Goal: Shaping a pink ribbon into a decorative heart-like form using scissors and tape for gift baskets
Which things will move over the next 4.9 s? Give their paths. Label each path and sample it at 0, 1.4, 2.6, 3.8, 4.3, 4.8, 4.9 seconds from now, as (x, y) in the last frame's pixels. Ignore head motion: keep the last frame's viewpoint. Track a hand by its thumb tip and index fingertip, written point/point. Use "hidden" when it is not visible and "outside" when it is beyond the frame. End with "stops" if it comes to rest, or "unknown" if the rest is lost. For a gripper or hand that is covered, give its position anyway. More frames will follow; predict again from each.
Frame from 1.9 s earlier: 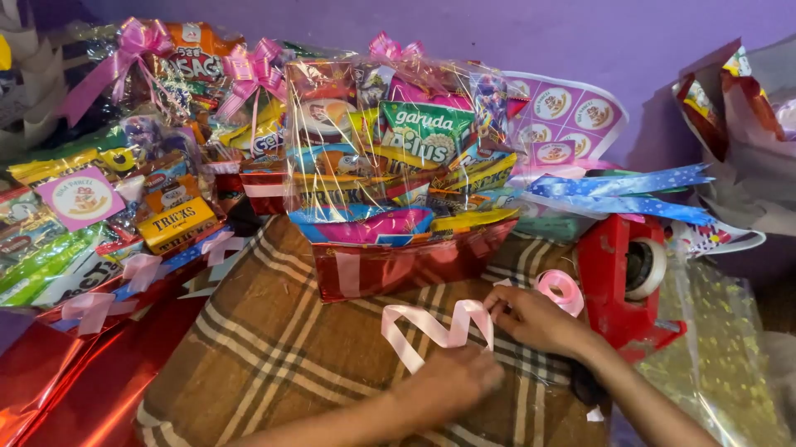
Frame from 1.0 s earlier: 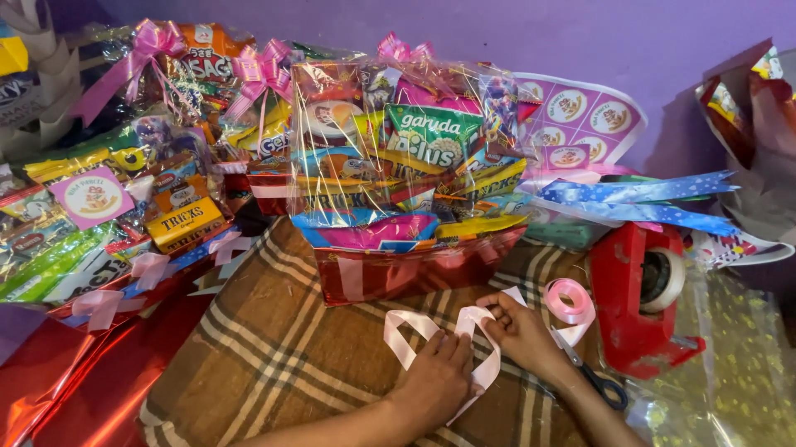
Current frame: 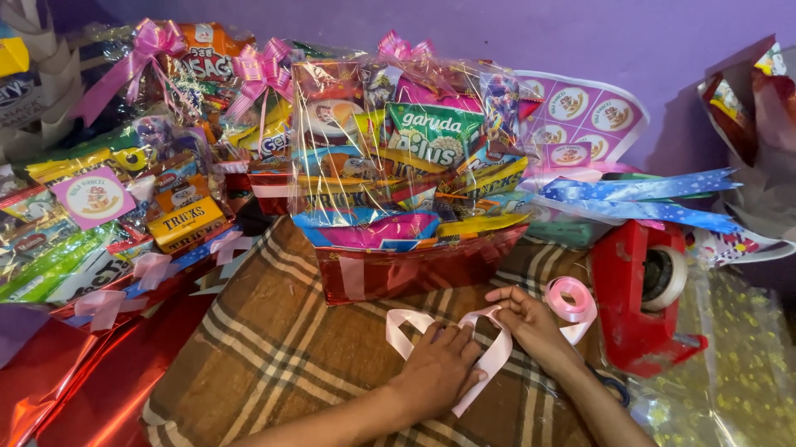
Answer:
left hand: (485, 372)/(476, 345) (456, 318)/(458, 322) (482, 396)/(484, 391) (494, 387)/(486, 351) (491, 388)/(488, 353) (472, 376)/(478, 366) (475, 378)/(482, 369)
right hand: (499, 311)/(486, 301) (512, 291)/(510, 292) (500, 303)/(479, 322) (501, 300)/(478, 311) (503, 306)/(483, 317) (497, 306)/(491, 328) (493, 310)/(492, 342)

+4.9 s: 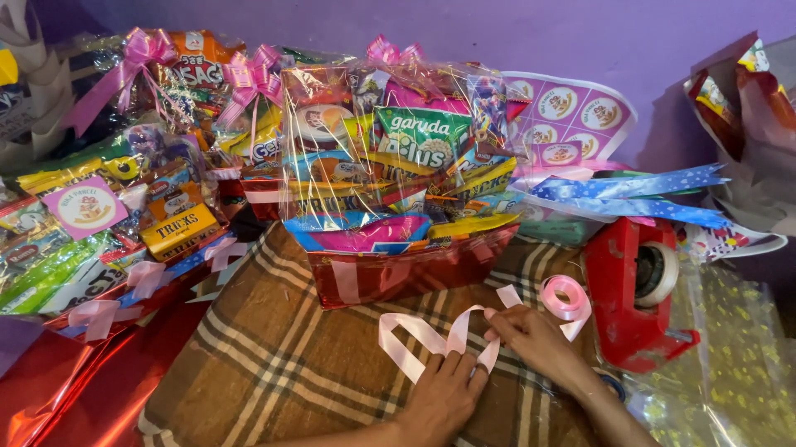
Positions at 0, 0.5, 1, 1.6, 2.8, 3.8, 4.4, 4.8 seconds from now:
left hand: (471, 379)/(477, 370) (477, 383)/(477, 385) (514, 439)/(499, 437) (461, 357)/(455, 333) (474, 390)/(475, 385) (449, 336)/(453, 324) (498, 414)/(505, 369) (499, 422)/(507, 371)
right hand: (486, 310)/(486, 343) (486, 315)/(477, 339) (484, 323)/(481, 341) (495, 295)/(476, 310) (497, 298)/(482, 309) (499, 295)/(476, 302) (492, 296)/(476, 318) (492, 305)/(483, 329)

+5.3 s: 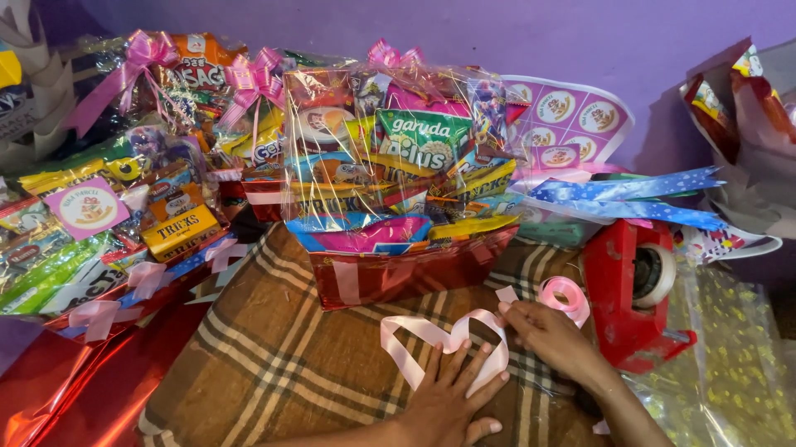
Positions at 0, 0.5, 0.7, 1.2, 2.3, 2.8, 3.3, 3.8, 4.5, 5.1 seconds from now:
left hand: (501, 424)/(508, 372) (502, 422)/(509, 370) (501, 423)/(501, 361) (502, 423)/(491, 359) (503, 424)/(494, 357) (501, 421)/(494, 357) (479, 380)/(481, 349) (466, 375)/(471, 369) (497, 374)/(491, 358) (487, 351)/(486, 353)
right hand: (502, 304)/(497, 332) (493, 314)/(487, 346) (497, 305)/(486, 334) (502, 299)/(488, 314) (481, 314)/(478, 329) (480, 311)/(482, 332) (499, 301)/(501, 283) (506, 299)/(490, 294) (495, 316)/(482, 307) (486, 335)/(473, 316)

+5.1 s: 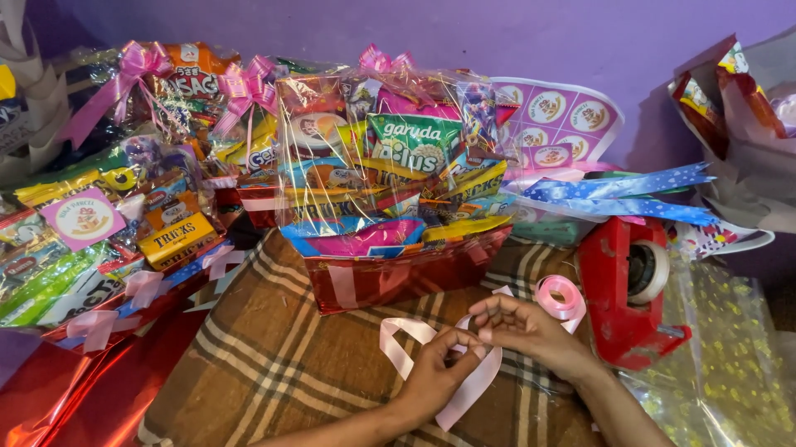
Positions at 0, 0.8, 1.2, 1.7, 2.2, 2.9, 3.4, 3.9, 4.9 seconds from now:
left hand: (484, 349)/(483, 352) (476, 343)/(483, 347) (473, 344)/(484, 343) (454, 383)/(473, 350) (445, 354)/(455, 357) (477, 389)/(469, 355) (475, 386)/(470, 353) (475, 401)/(489, 358) (472, 403)/(486, 362)
right hand: (483, 334)/(470, 315) (509, 311)/(474, 303) (487, 332)/(475, 331) (482, 323)/(478, 288) (482, 321)/(475, 296) (490, 304)/(485, 292) (484, 317)/(494, 298) (491, 326)/(483, 299) (492, 315)/(480, 297)

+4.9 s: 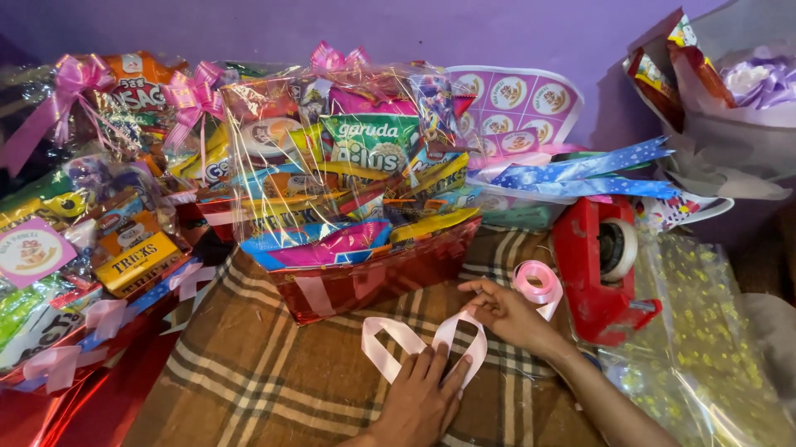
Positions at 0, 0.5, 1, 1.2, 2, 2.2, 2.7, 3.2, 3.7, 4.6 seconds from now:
left hand: (459, 398)/(469, 356) (459, 398)/(471, 360) (459, 399)/(471, 360) (459, 397)/(471, 360) (459, 396)/(470, 360) (464, 396)/(469, 361) (465, 394)/(470, 360) (458, 396)/(468, 353) (459, 386)/(458, 356) (441, 380)/(444, 362)
right hand: (471, 309)/(458, 291) (461, 310)/(460, 299) (460, 303)/(459, 290) (457, 319)/(457, 306) (460, 318)/(452, 309) (465, 319)/(457, 309) (464, 317)/(466, 302) (468, 312)/(462, 299) (463, 332)/(467, 304) (471, 321)/(458, 300)

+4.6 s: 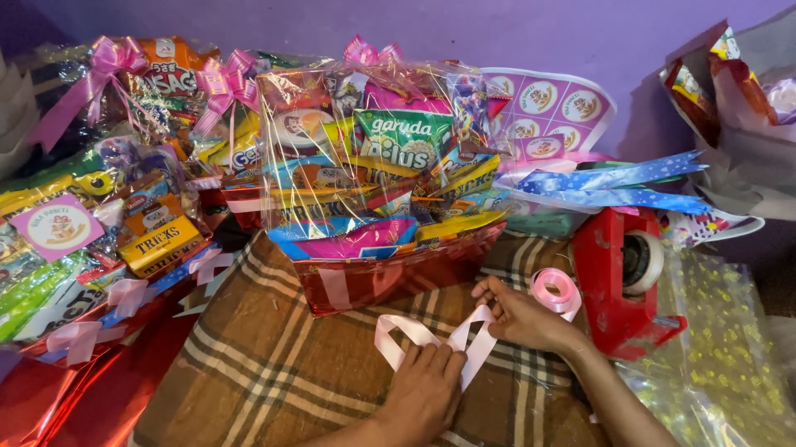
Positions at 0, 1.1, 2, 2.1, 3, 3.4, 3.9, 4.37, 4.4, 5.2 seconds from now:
left hand: (454, 382)/(459, 364) (463, 384)/(469, 342) (474, 402)/(480, 356) (474, 402)/(479, 355) (473, 401)/(480, 356) (473, 402)/(481, 356) (481, 381)/(480, 322) (479, 381)/(476, 324) (480, 381)/(476, 324) (478, 383)/(492, 346)

